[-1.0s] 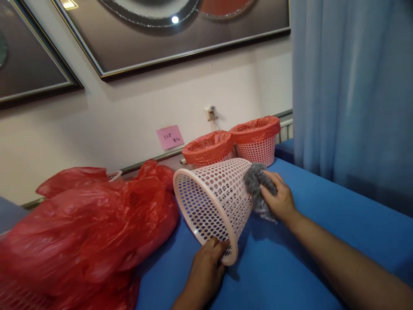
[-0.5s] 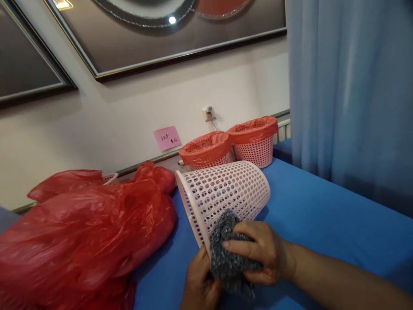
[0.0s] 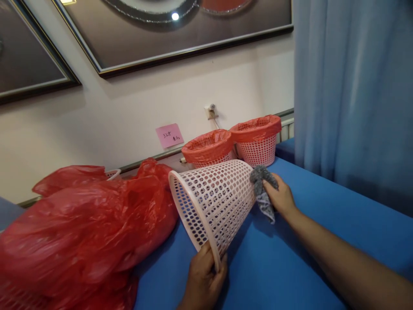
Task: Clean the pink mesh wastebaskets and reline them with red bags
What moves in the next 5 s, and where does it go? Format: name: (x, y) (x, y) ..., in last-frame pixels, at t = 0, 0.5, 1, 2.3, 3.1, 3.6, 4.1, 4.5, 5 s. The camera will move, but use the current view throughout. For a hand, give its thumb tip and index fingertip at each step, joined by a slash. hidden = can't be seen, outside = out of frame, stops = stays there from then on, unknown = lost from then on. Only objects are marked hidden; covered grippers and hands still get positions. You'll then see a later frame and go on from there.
unlined pink mesh wastebasket: (214, 202) (215, 201) (219, 198) (211, 202) (215, 201) (218, 199) (221, 198) (223, 196) (216, 201)
gray speckled cleaning cloth: (263, 189) (258, 191) (246, 223) (263, 189) (253, 203) (268, 187) (241, 246) (239, 241) (248, 209)
left hand: (224, 256)/(232, 251) (224, 259)/(233, 260) (229, 267)/(238, 263) (231, 259)/(235, 242) (231, 260)/(239, 253) (224, 255)/(238, 248) unknown
right hand: (263, 182)/(261, 176) (260, 191)/(255, 176) (254, 232)/(244, 208) (263, 184)/(259, 178) (258, 204)/(253, 186) (268, 180)/(264, 173) (250, 260)/(232, 238) (250, 247)/(235, 225) (255, 215)/(250, 191)

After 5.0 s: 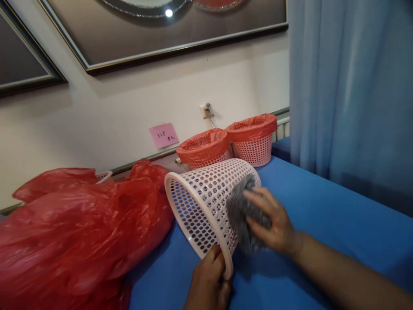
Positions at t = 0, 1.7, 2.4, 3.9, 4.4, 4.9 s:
gray speckled cleaning cloth: (245, 212) (230, 263) (245, 219) (263, 183) (236, 244) (260, 185)
left hand: (227, 279)/(237, 262) (220, 306)/(227, 262) (231, 275)/(236, 272) (228, 277)/(236, 272) (237, 291)/(229, 247) (230, 275)/(230, 246)
right hand: (252, 218)/(246, 193) (244, 297)/(221, 268) (251, 223)/(248, 196) (261, 182)/(260, 169) (254, 264)/(234, 240) (263, 185)/(260, 171)

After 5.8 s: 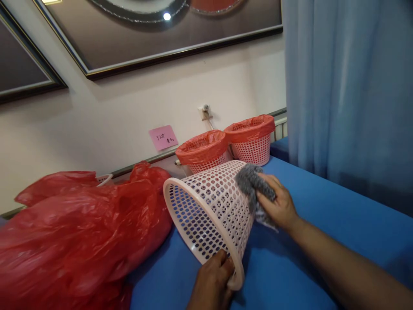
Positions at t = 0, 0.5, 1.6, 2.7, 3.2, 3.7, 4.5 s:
gray speckled cleaning cloth: (253, 190) (262, 186) (261, 187) (242, 235) (254, 196) (231, 265) (237, 245)
left hand: (231, 277)/(241, 269) (226, 275)/(239, 256) (240, 289)/(236, 258) (235, 283)/(245, 265) (232, 284)/(243, 259) (227, 273)/(223, 254) (231, 278)/(243, 268)
right hand: (259, 194)/(255, 177) (260, 184)/(258, 172) (261, 184)/(258, 173) (248, 246)/(238, 218) (256, 196)/(253, 176) (247, 301)/(220, 264) (247, 266)/(232, 232)

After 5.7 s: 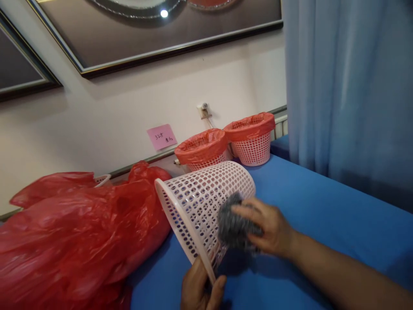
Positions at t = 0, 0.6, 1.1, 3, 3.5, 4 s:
unlined pink mesh wastebasket: (205, 207) (204, 210) (206, 219) (199, 221) stops
gray speckled cleaning cloth: (236, 224) (241, 243) (253, 208) (248, 197) (251, 193) (254, 189)
left hand: (225, 280)/(222, 248) (229, 283)/(239, 264) (228, 301)/(244, 262) (229, 287)/(235, 270) (231, 287)/(236, 277) (229, 288)/(236, 280)
right hand: (248, 228)/(234, 208) (249, 254)/(234, 224) (257, 211)/(250, 190) (246, 205)/(246, 178) unknown

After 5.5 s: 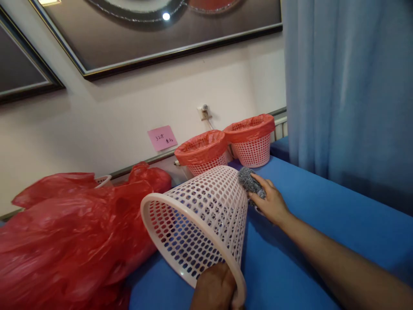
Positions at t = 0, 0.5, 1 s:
unlined pink mesh wastebasket: (200, 224) (207, 205) (198, 217)
gray speckled cleaning cloth: (250, 183) (244, 192) (228, 251)
left hand: (228, 299)/(241, 280) (222, 270)/(229, 248) (223, 287)/(223, 255)
right hand: (252, 192)/(250, 174) (254, 207)/(241, 189) (255, 271)/(227, 261)

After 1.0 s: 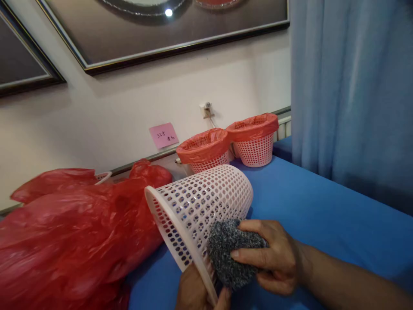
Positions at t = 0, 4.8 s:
unlined pink mesh wastebasket: (201, 215) (207, 207)
left hand: (227, 288)/(227, 255) (208, 272)/(211, 247)
right hand: (261, 272)/(233, 262) (250, 257)/(226, 234)

